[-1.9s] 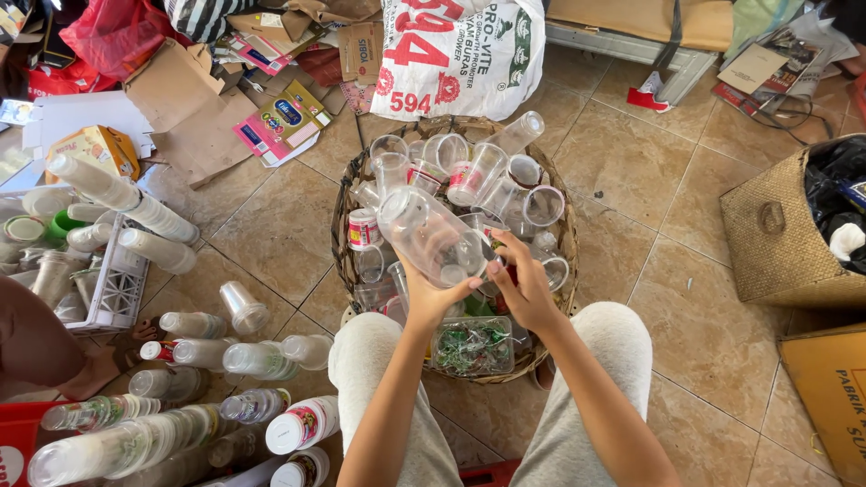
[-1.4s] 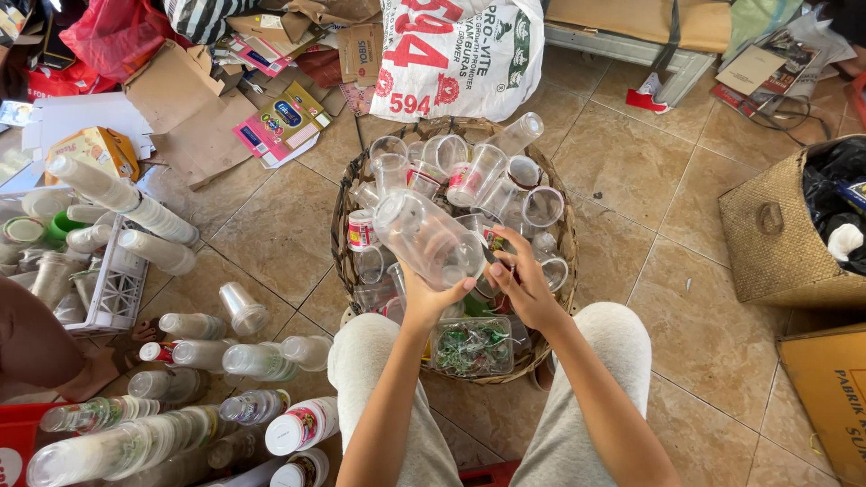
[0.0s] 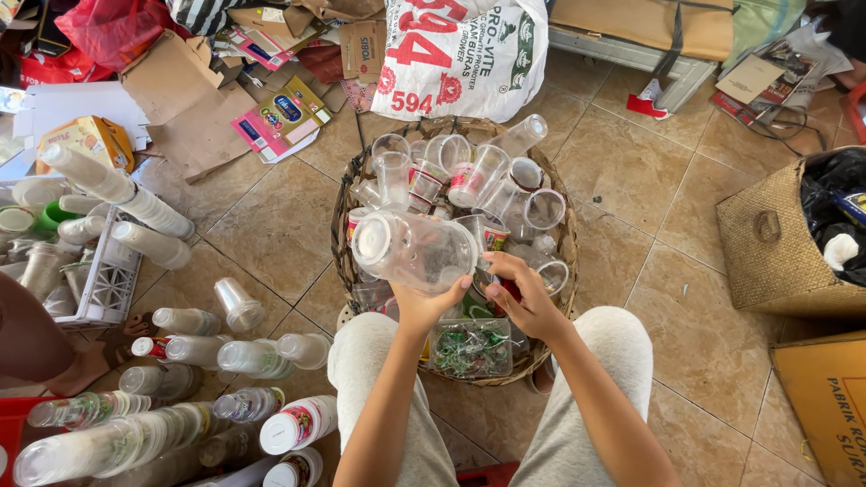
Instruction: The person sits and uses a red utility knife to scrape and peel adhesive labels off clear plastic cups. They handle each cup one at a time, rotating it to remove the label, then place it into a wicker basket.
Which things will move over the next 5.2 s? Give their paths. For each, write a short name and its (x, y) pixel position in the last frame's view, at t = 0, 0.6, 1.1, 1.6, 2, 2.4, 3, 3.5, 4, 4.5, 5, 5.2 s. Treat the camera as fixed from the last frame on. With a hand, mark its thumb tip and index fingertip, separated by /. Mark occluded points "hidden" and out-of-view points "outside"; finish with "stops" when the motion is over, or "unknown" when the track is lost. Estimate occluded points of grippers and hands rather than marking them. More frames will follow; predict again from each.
clear plastic cup: (414, 250) (424, 249) (424, 244) (431, 243) (430, 246) (430, 250) (429, 246) (425, 248) (432, 250) stops
left hand: (474, 279)/(429, 237) (480, 275)/(431, 234) (483, 264)/(420, 224) (487, 272)/(433, 230) (489, 276)/(431, 230) (489, 283)/(439, 230) (492, 279)/(428, 223) (484, 279)/(425, 230) (488, 285)/(436, 231) (496, 293)/(451, 236) (487, 287)/(453, 233) (496, 298)/(457, 233)
right hand: (492, 285)/(484, 253) (494, 276)/(490, 246) (494, 274)/(485, 259) (500, 269)/(494, 250) (500, 266)/(503, 240) (500, 270)/(498, 243) (504, 271)/(501, 236) (500, 270)/(495, 238) (505, 269)/(501, 238) stops

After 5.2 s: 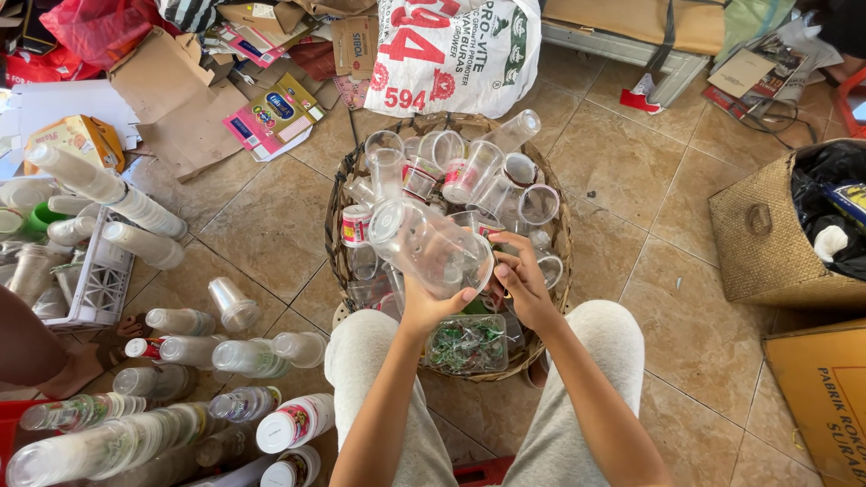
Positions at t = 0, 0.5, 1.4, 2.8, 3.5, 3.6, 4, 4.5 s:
clear plastic cup: (430, 249) (427, 247) (370, 233) (346, 229) (412, 224) (427, 226) (438, 232) (429, 208)
red utility knife: (505, 277) (503, 275) (528, 297) (549, 314) (511, 257) (507, 259) stops
left hand: (491, 297)/(451, 232) (485, 297)/(438, 224) (435, 269)/(375, 211) (407, 262)/(346, 223) (410, 238)/(417, 224) (420, 238)/(439, 228) (446, 243)/(437, 233) (429, 242)/(416, 219)
right hand: (504, 265)/(494, 235) (499, 267)/(491, 244) (470, 288)/(477, 286) (504, 331)/(523, 337) (477, 250)/(484, 230) (470, 248)/(479, 230) (470, 242)/(472, 238) (468, 243)/(474, 239)

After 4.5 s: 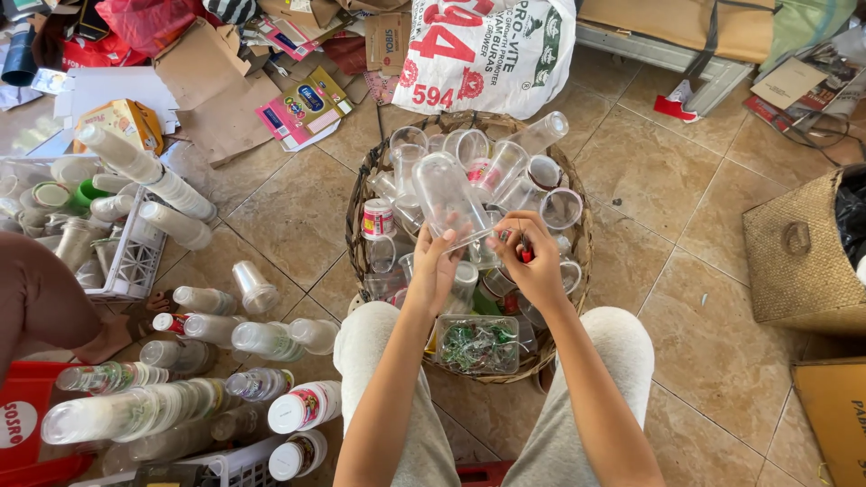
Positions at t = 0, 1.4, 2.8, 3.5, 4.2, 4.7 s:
clear plastic cup: (452, 200) (468, 240) (497, 229) (510, 231) (493, 230) (479, 230)
red utility knife: (524, 252) (509, 294) (514, 296) (543, 292) (531, 286) (523, 290)
left hand: (450, 233)/(438, 210) (475, 283)/(407, 220) (434, 243)/(421, 208) (452, 252)/(451, 218) (435, 259)/(438, 228) (434, 255)/(428, 230)
right hand: (489, 235)/(495, 232) (495, 253)/(495, 250) (512, 248)/(504, 234) (543, 246)/(534, 238) (526, 245)/(531, 246) (517, 241)/(514, 236)

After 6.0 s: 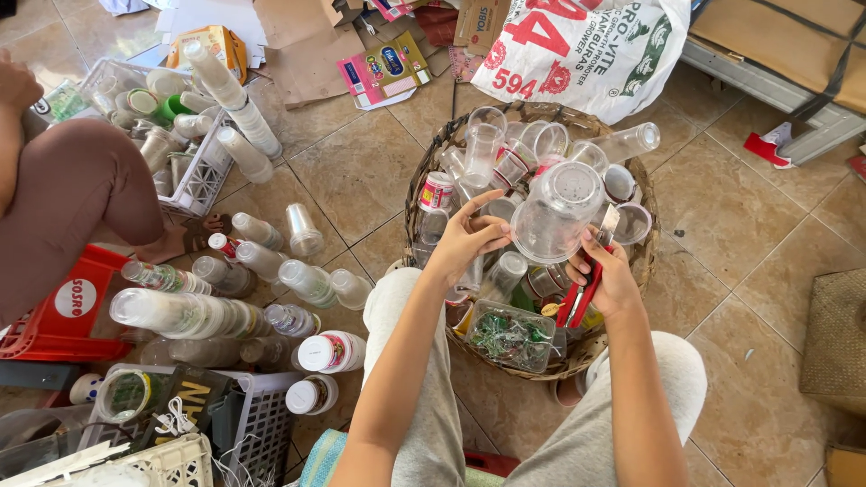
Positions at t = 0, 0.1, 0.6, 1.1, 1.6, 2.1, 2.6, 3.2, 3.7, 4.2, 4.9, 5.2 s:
clear plastic cup: (558, 212) (560, 213) (566, 210) (557, 219) (532, 240) (516, 210) (513, 221) (524, 236) (528, 236) (522, 230) (511, 228) (517, 238)
red utility knife: (585, 280) (584, 280) (579, 290) (573, 276) (629, 262) (561, 266) (555, 280) (583, 271) (576, 274) (571, 272) (565, 278) (573, 272)
left hand: (506, 229)/(498, 191) (507, 229)/(496, 192) (509, 225)/(494, 193) (493, 203)/(519, 216) (533, 295)/(533, 214) (529, 222)/(487, 177) (539, 225)/(491, 190) (533, 223)/(498, 206) (535, 232)/(514, 208) (538, 233)/(503, 200) (536, 254)/(503, 189) (541, 264)/(515, 197)
right hand: (588, 234)/(580, 230) (590, 235)/(582, 230) (586, 235)/(585, 239) (571, 235)/(577, 241) (583, 249)/(572, 251) (551, 259)/(553, 233) (533, 273)/(533, 254) (562, 256)/(563, 262) (552, 261)/(554, 268) (550, 263)/(549, 261) (542, 268)/(540, 268) (554, 259)/(554, 262)

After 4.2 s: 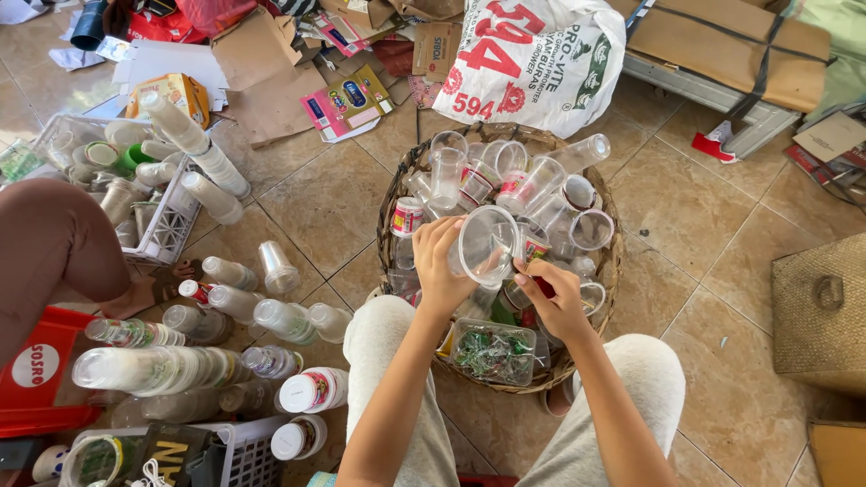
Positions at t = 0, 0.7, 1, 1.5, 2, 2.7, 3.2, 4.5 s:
clear plastic cup: (484, 246) (474, 245) (481, 254) (480, 248) (489, 255) (478, 242) (491, 254) (509, 244)
red utility knife: (537, 281) (531, 288) (540, 281) (542, 289) (551, 267) (560, 285) (577, 273) (585, 278)
left hand: (500, 248)/(462, 220) (502, 268)/(462, 209) (506, 278)/(474, 216) (506, 273)/(473, 213) (512, 283)/(488, 217) (499, 277)/(458, 215) (512, 283)/(489, 222) (492, 253)/(437, 207)
right hand: (516, 275)/(515, 273) (509, 281)/(506, 281) (520, 271)/(521, 274) (519, 278)/(514, 280) (535, 250)/(530, 257) (526, 295)/(525, 282) (533, 266)/(538, 259) (557, 248)/(555, 250)

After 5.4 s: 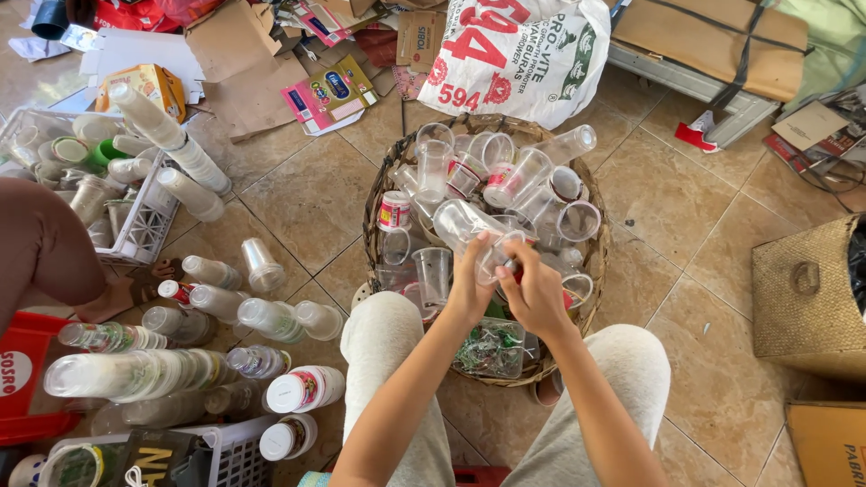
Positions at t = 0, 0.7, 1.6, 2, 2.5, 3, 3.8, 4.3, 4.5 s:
clear plastic cup: (478, 237) (481, 246) (474, 246) (475, 246) (469, 253) (458, 263) (467, 244) stops
red utility knife: (518, 272) (524, 270) (531, 273) (537, 282) (539, 292) (538, 294) (529, 286) (526, 271) (526, 272)
left hand: (480, 235)/(476, 230) (489, 245)/(498, 240) (504, 252)/(472, 236) (528, 268)/(460, 222) (528, 282)/(476, 230) (517, 268)/(438, 226) (519, 266)/(466, 231) (511, 252)/(439, 215) (508, 254)/(440, 218)
right hand: (501, 268)/(509, 248) (510, 255)/(509, 259) (516, 261)/(509, 258) (540, 258)/(531, 248) (538, 284)/(531, 273) (547, 282)/(539, 272) (531, 265)/(520, 251) (520, 259)/(513, 246) (521, 258)/(513, 246)

